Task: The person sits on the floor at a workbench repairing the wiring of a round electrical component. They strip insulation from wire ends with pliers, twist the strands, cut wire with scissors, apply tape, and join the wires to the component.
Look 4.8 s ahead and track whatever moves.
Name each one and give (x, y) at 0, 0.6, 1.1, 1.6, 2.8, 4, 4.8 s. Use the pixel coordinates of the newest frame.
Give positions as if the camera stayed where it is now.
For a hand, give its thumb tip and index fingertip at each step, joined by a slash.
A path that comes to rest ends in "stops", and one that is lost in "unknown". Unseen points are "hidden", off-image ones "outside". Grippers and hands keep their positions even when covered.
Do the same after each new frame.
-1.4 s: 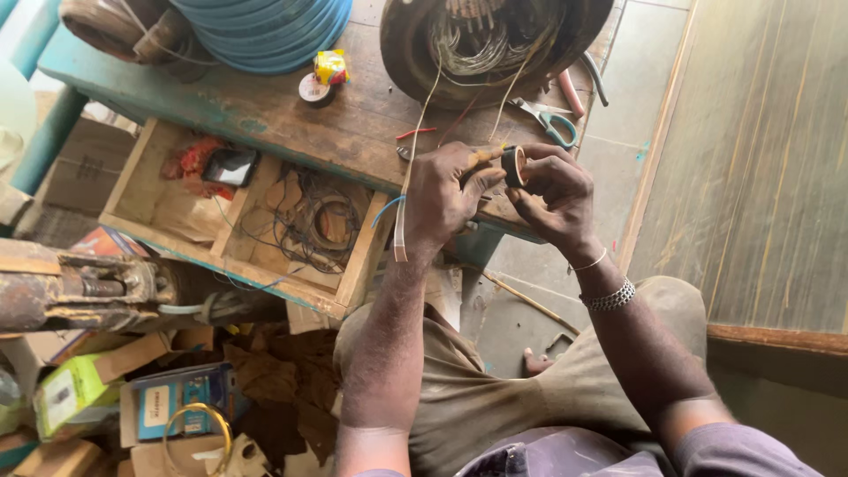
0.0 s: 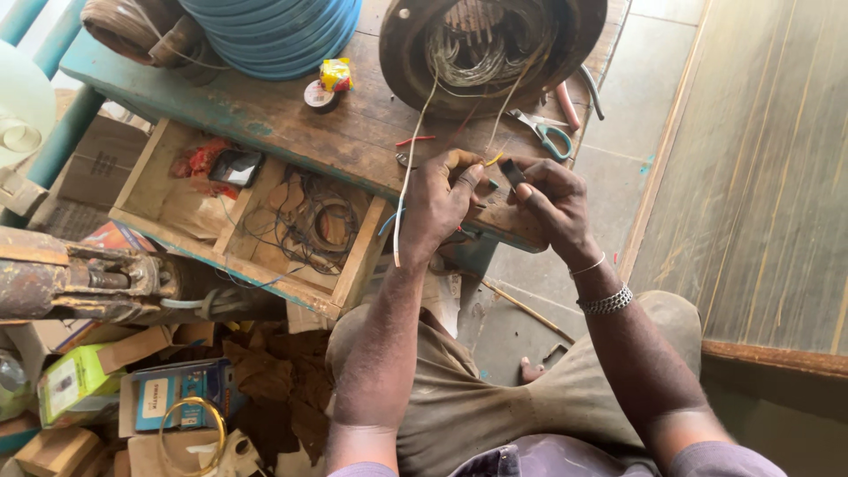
black tape roll with brown core: (513, 175) (489, 168) (491, 164) (492, 161) (492, 152) hidden (504, 123)
yellow wire: (493, 160) (481, 154) (479, 153) (473, 152) (464, 150) hidden hidden
left hand: (485, 164)/(485, 158) (476, 161)/(470, 151) (473, 161)/(469, 149) (474, 155)/(469, 147) (469, 149)/(464, 143) (473, 146)/(472, 139) (473, 149)/(472, 140)
right hand: (519, 188)/(517, 187) (495, 170)/(494, 171) (498, 171)/(491, 163) (489, 173)/(544, 106) (490, 176)/(524, 118) (468, 120)/(491, 69) (506, 150)/(543, 96)

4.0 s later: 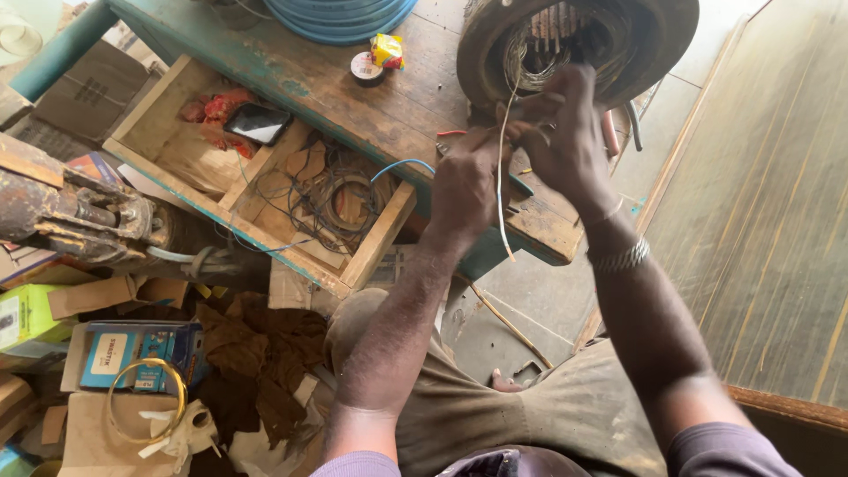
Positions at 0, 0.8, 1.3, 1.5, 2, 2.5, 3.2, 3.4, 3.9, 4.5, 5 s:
black tape roll with brown core: hidden (547, 136) (536, 149) (532, 153) (556, 121) (572, 134) (561, 140) (558, 142) (564, 149) (570, 157) (560, 168)
left hand: (509, 153)/(509, 146) (509, 156)/(510, 147) (518, 141)/(510, 139) (515, 150)/(511, 142) (509, 150)/(510, 143) (525, 143)/(518, 138) (534, 143)/(528, 129) (534, 140)/(532, 134) (539, 147)/(533, 140) (547, 151)/(544, 148) (543, 140)/(538, 139)
right hand: (509, 126)/(545, 81) (544, 162)/(590, 118) (536, 111)/(576, 88) (540, 158)/(571, 126) (533, 137)/(579, 105) (540, 128)/(580, 106) (526, 109)/(577, 67) (546, 145)/(583, 114) (530, 111)/(579, 78) (558, 172)/(554, 158) (546, 321)/(530, 311)

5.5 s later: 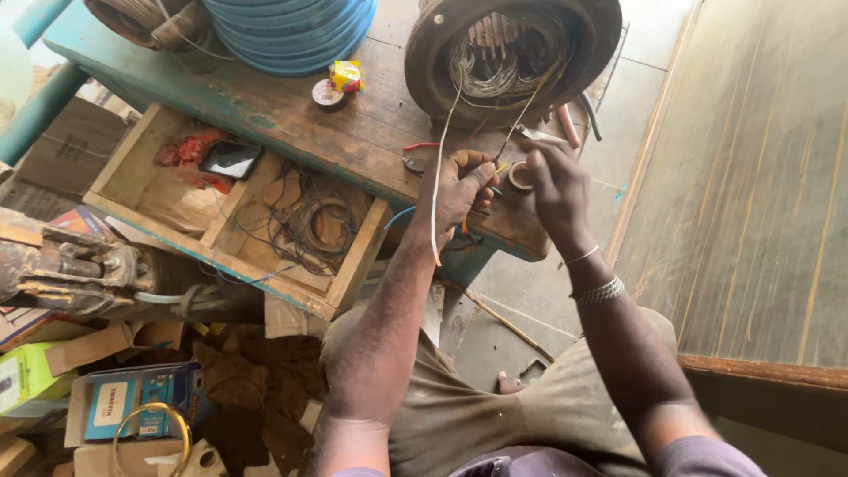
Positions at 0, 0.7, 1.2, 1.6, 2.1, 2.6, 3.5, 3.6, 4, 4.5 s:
black tape roll with brown core: (522, 175) (512, 173) (503, 171) stops
large pliers with one pink handle: (578, 118) (578, 118) (578, 118) (578, 118) (578, 118) (578, 118) (578, 118) (578, 118) (576, 108) (587, 224)
yellow wire: (501, 168) (501, 167) (497, 187) (481, 211) (494, 213) (491, 213) (499, 196) (499, 199) hidden hidden
short blue wire: (400, 213) (400, 213) (400, 213) (400, 213) (471, 209) (465, 183) (525, 249) (535, 263) (510, 205) (508, 177)
left hand: (492, 165)/(493, 167) (501, 166)/(502, 173) (504, 185)/(510, 199) (472, 185)/(467, 179) (480, 242)/(468, 229) (474, 211)/(456, 212) (508, 253)/(509, 248) (520, 261)/(516, 256) (499, 202)/(491, 209) (498, 189)/(498, 183)
right hand: (532, 159)/(525, 138) (531, 158)/(516, 141) (518, 148)/(508, 163) (480, 242)/(479, 235) (488, 237)/(483, 218) (478, 241)/(481, 239) (557, 157)/(562, 151) (559, 122)/(582, 118) (557, 118)/(572, 123) (581, 293)/(564, 264)

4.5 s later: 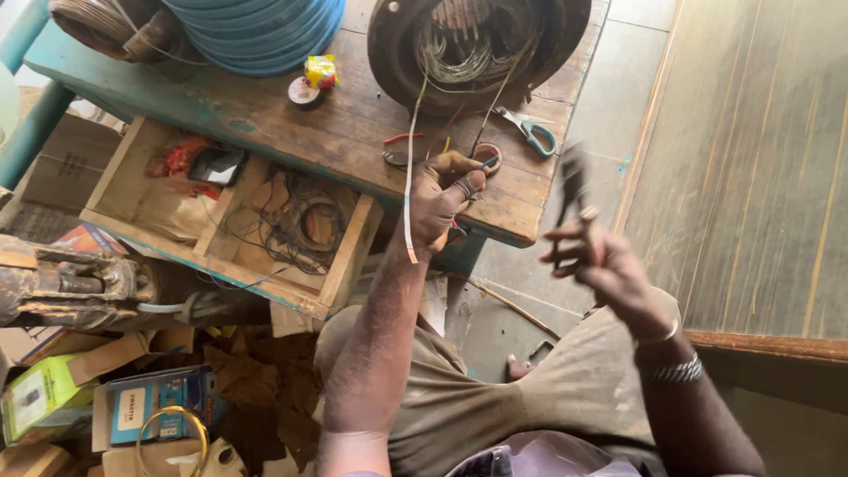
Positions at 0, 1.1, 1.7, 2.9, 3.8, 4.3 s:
large pliers with one pink handle: (574, 205) (526, 220) (535, 196) (542, 201) (520, 180) (508, 171)
short blue wire: (488, 163) (501, 203) (514, 203) (514, 202) (507, 188) (502, 163)
left hand: (486, 175)/(486, 168) (516, 212)/(490, 192) (493, 209)/(514, 203) (510, 209)/(514, 208) (507, 180)/(515, 182) (497, 169)/(502, 164)
right hand: (580, 274)/(561, 246) (533, 275)/(530, 245) (550, 203)/(551, 170) (562, 202)/(557, 191) (550, 170)/(537, 156) (539, 184)/(541, 171)

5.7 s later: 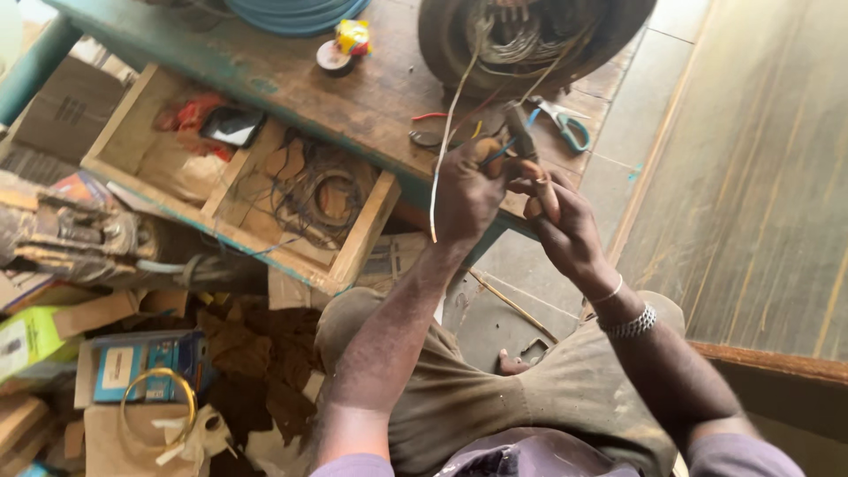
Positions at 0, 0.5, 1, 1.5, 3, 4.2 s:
large pliers with one pink handle: (529, 156) (551, 133) (676, 145) (568, 170) (534, 153) (540, 162)
short blue wire: (498, 154) (489, 108) (511, 134) (512, 129) (507, 136) (512, 139)
left hand: (524, 157)/(512, 154) (495, 127)/(500, 143) (521, 147)/(522, 151) (507, 142)/(505, 148) (535, 171)/(522, 173) (514, 166)/(522, 151)
right hand: (530, 208)/(516, 183) (533, 194)/(524, 169) (628, 202)/(655, 175) (590, 238)/(567, 203) (544, 208)/(528, 184) (553, 210)/(548, 194)

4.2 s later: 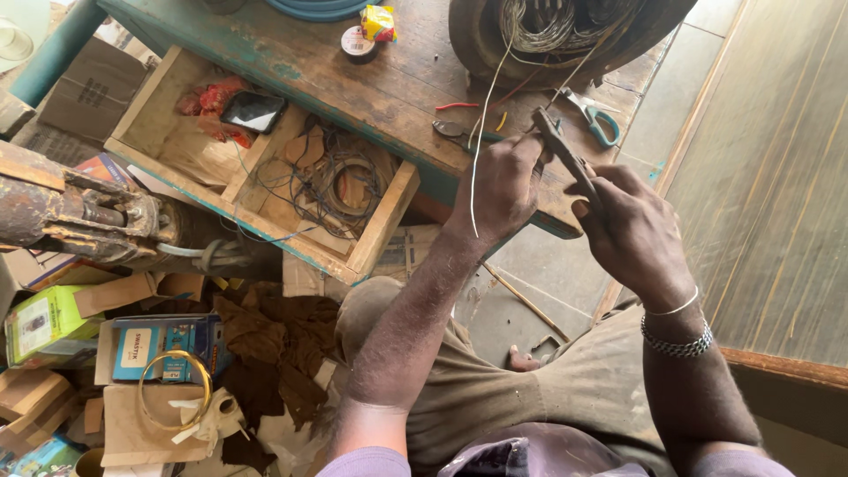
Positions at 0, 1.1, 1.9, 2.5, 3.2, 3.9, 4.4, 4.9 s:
large pliers with one pink handle: (567, 156) (637, 128) (641, 77) (641, 77) (641, 77) (641, 77) (641, 77) (628, 77)
yellow wire: hidden hidden hidden (533, 158) (511, 155) (499, 149) (503, 131) (513, 137)
short blue wire: (537, 133) (533, 146) hidden hidden (514, 150) hidden hidden (529, 160)
left hand: (537, 160)/(547, 144) (544, 150)/(567, 131) (545, 148)/(525, 87) (538, 160)/(529, 98) (504, 152)/(502, 134) (490, 136)/(495, 136) (496, 157)/(506, 154) (516, 175)/(522, 168)
right hand: (576, 207)/(572, 190) (614, 179)/(599, 162) (620, 98)/(665, 52) (576, 162)/(669, 85) (577, 135)/(589, 112) (524, 173)/(521, 161) (487, 176)/(489, 155) (603, 72)/(634, 71)

